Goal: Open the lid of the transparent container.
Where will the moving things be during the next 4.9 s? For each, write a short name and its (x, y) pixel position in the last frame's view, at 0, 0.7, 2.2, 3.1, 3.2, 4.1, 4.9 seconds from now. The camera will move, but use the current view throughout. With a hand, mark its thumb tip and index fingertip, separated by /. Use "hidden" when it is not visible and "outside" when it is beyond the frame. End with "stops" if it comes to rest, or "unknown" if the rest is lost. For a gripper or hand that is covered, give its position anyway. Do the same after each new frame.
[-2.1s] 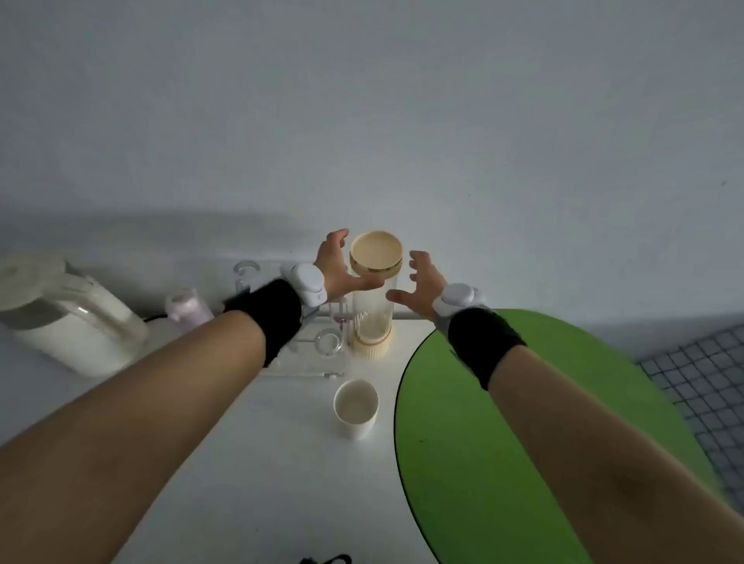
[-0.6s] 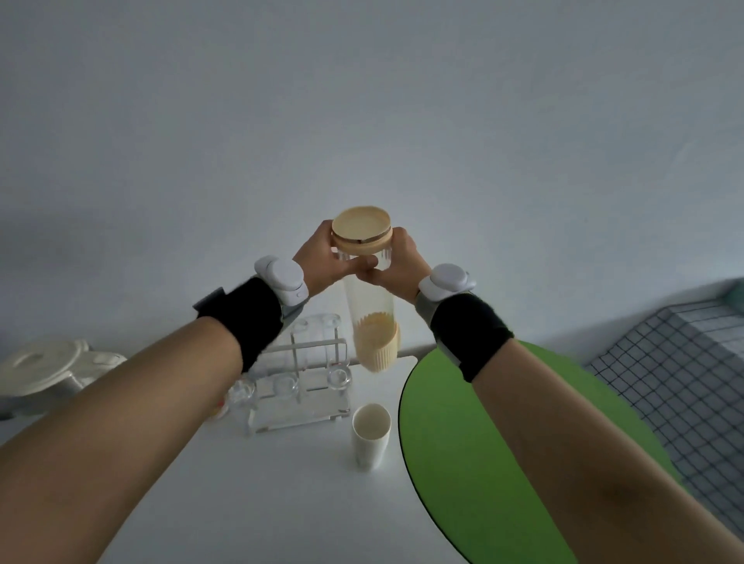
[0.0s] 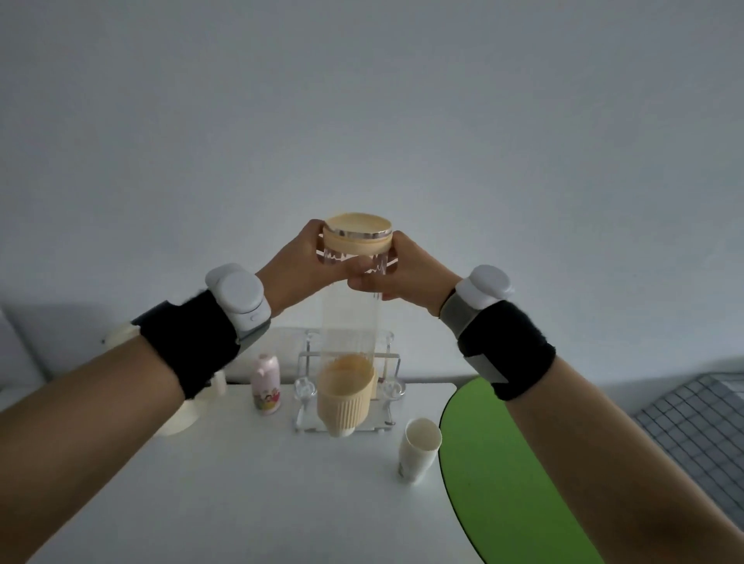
transparent cup container with beige lid: (351, 323) (249, 419) (233, 426) (229, 431) stops
left hand: (369, 260)/(344, 232) (259, 384)/(246, 340) (242, 411)/(237, 356) (237, 419)/(229, 364) (236, 418)/(228, 363) (238, 417)/(231, 370) (236, 418)/(233, 370)
right hand: (348, 282)/(363, 255) (244, 401)/(273, 350) (235, 401)/(250, 365) (228, 405)/(245, 368) (226, 403)/(243, 364) stops

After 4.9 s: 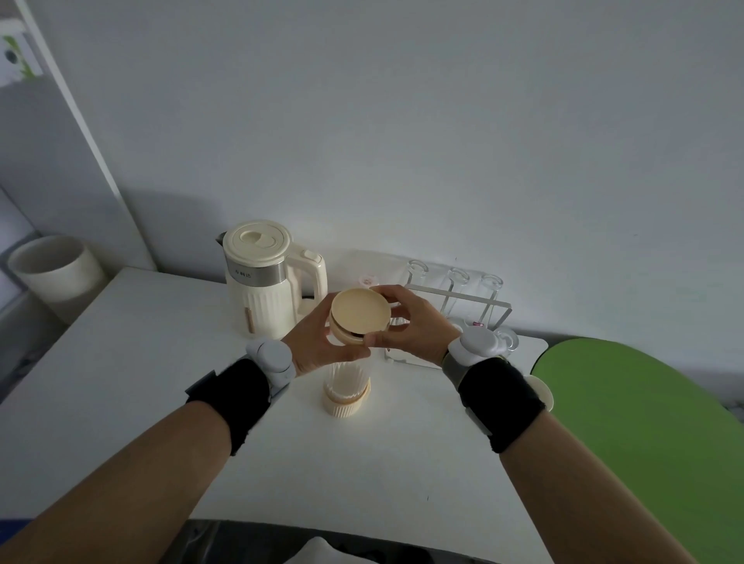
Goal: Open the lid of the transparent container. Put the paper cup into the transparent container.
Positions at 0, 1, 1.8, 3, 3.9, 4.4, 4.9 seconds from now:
stack of white paper cups: (541, 393) (541, 393) (541, 393) (541, 393) (541, 393) (544, 407) (525, 412)
left hand: (369, 352)/(360, 300) (369, 355)/(359, 300) (369, 355)/(356, 300) (366, 371)/(347, 302) (410, 431)/(406, 428) (423, 415)/(416, 406) (431, 426)/(422, 409)
right hand: (361, 338)/(371, 292) (400, 254)/(374, 299) (402, 255)/(376, 298) (416, 337)/(420, 343) (514, 408)/(529, 374) (514, 415)/(534, 371) (491, 417)/(502, 375)

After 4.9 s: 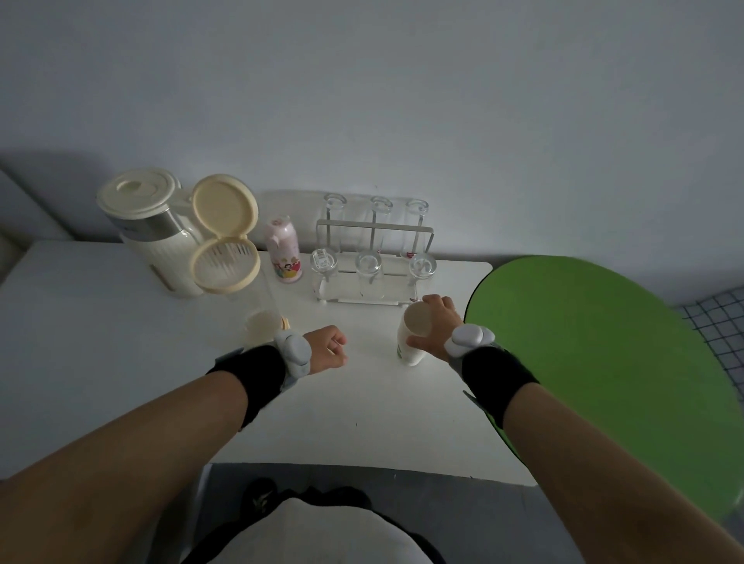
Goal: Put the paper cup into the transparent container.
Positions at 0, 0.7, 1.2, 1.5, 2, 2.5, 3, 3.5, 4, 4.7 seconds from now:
stack of white paper cups: (415, 333) (293, 363) (240, 385) (201, 384) (175, 392) (150, 398) (115, 414) (16, 340) (43, 289) (68, 285)
white paper cup with green print: hidden hidden hidden hidden hidden hidden (213, 346) (160, 221) (202, 243) (202, 327)
left hand: (346, 358)/(342, 343) (331, 369)/(325, 317) (292, 389)/(295, 347) (259, 392)/(268, 347) (243, 387)/(253, 346) (228, 379)/(245, 342) (207, 387)/(228, 346) (114, 322)/(152, 277) (140, 275)/(117, 235) (160, 276)/(140, 235)
right hand: (406, 343)/(422, 301) (311, 358)/(323, 320) (273, 374)/(288, 341) (244, 378)/(255, 340) (223, 376)/(236, 338) (208, 365)/(227, 335) (200, 358)/(213, 310) (154, 223)/(186, 152) (190, 262)/(210, 191) (210, 270)/(223, 211)

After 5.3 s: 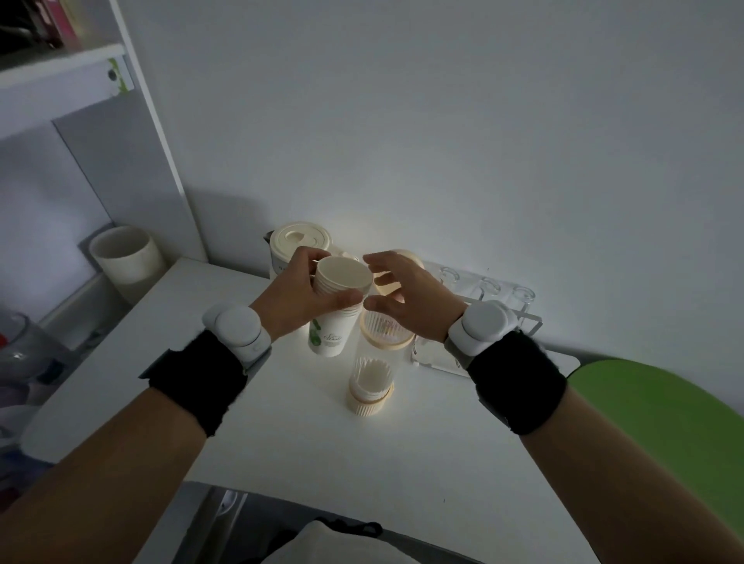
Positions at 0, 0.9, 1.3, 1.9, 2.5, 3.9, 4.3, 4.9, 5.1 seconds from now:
stack of white paper cups: (337, 307) (333, 319) (335, 319) (333, 310) (316, 302) (324, 304) (333, 300) (358, 295) (366, 293)
white paper cup with green print: hidden hidden hidden hidden (399, 282) (373, 378) stops
left hand: (358, 295)/(335, 257) (368, 319)/(359, 282) (370, 324)/(362, 287) (364, 319)/(359, 282) (348, 304)/(329, 268) (355, 311)/(334, 267) (360, 307)/(344, 257) (388, 327)/(378, 272) (395, 326)/(389, 267)
right hand: (362, 300)/(366, 257) (356, 305)/(359, 266) (361, 307)/(364, 272) (368, 295)/(368, 260) (403, 279)/(412, 241) (388, 324)/(393, 275) (380, 302)/(387, 260) (363, 306)/(373, 269) (372, 303)/(382, 268)

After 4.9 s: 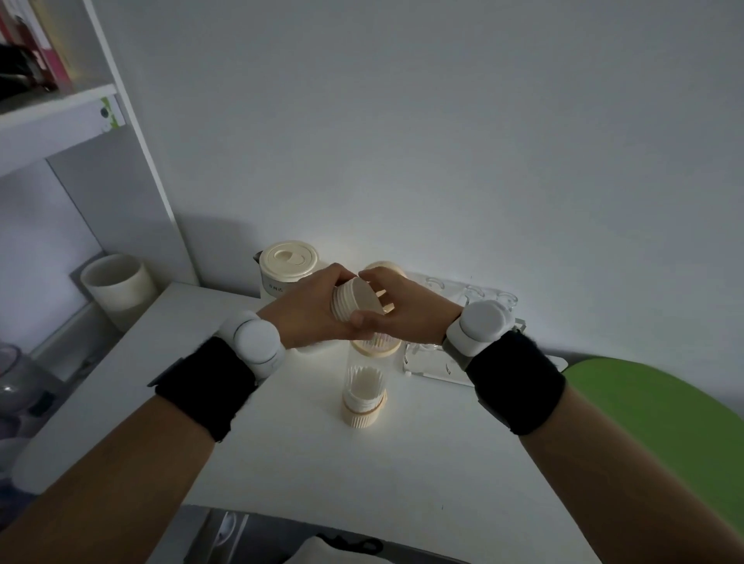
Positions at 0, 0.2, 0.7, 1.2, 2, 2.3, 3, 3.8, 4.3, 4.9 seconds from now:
transparent cup container with beige lid: (371, 364) (371, 364) (371, 364) (371, 364) (371, 364) (371, 364) (371, 364) (371, 364) (371, 357) (390, 314)
stack of white paper cups: (344, 306) (352, 304) (361, 303) (352, 301) (325, 297) (322, 295) (317, 300) (319, 307) (317, 303) (335, 262)
white paper cup with green print: hidden hidden hidden hidden (397, 281) (391, 300) (373, 325) (364, 385) (364, 385) (381, 349)
left hand: (373, 335)/(362, 283) (380, 333)/(373, 278) (387, 329)/(379, 283) (377, 326)/(369, 283) (350, 316)/(334, 265) (350, 308)/(330, 260) (344, 314)/(325, 268) (342, 324)/(325, 279) (340, 320)/(323, 276) (361, 279)/(339, 230)
right hand: (349, 316)/(358, 280) (357, 312)/(366, 279) (371, 312)/(379, 282) (370, 311)/(372, 275) (396, 275)/(406, 239) (388, 302)/(396, 260) (362, 338)/(370, 286) (380, 347)/(400, 305) (366, 351)/(395, 311) (384, 286)/(415, 245)

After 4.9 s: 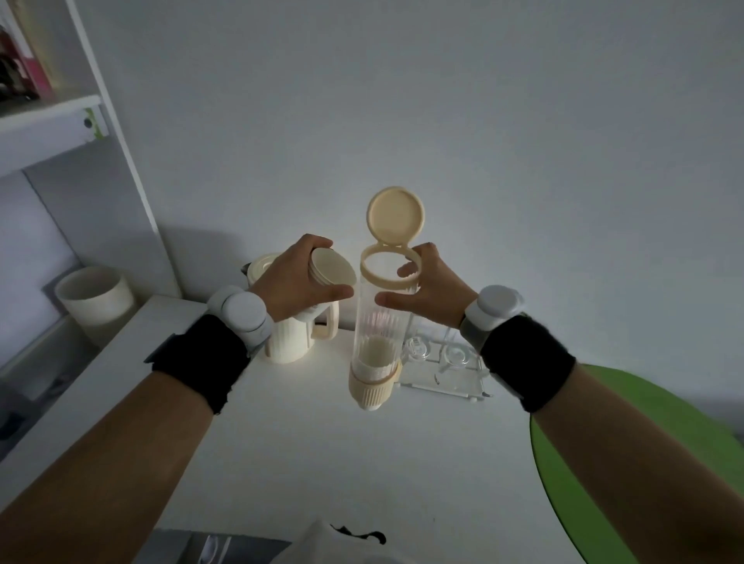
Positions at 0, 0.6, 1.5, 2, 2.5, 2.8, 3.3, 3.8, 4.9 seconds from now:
transparent cup container with beige lid: (382, 326) (370, 362) (370, 377) (369, 378) (371, 376) (371, 375) (371, 378) (380, 347) (375, 365)
stack of white paper cups: (327, 274) (315, 278) (374, 308) (373, 342) (367, 393) (367, 393) (367, 393) (376, 371) (370, 385)
white paper cup with green print: (374, 361) (363, 390) (366, 398) (366, 398) hidden hidden hidden hidden hidden
left hand: (353, 292)/(331, 243) (334, 268)/(312, 241) (380, 312)/(369, 271) (385, 352)/(371, 309) (385, 355)/(370, 318) (385, 373)/(372, 319) (387, 375)/(377, 324) (395, 331)/(384, 284) (389, 357)/(379, 305)
right hand: (376, 298)/(406, 257) (364, 354)/(395, 316) (361, 376)/(390, 328) (364, 375)/(389, 328) (361, 377)/(388, 333) (361, 376)/(388, 332) (372, 382)/(390, 332) (385, 340)/(401, 297) (381, 364)/(395, 320)

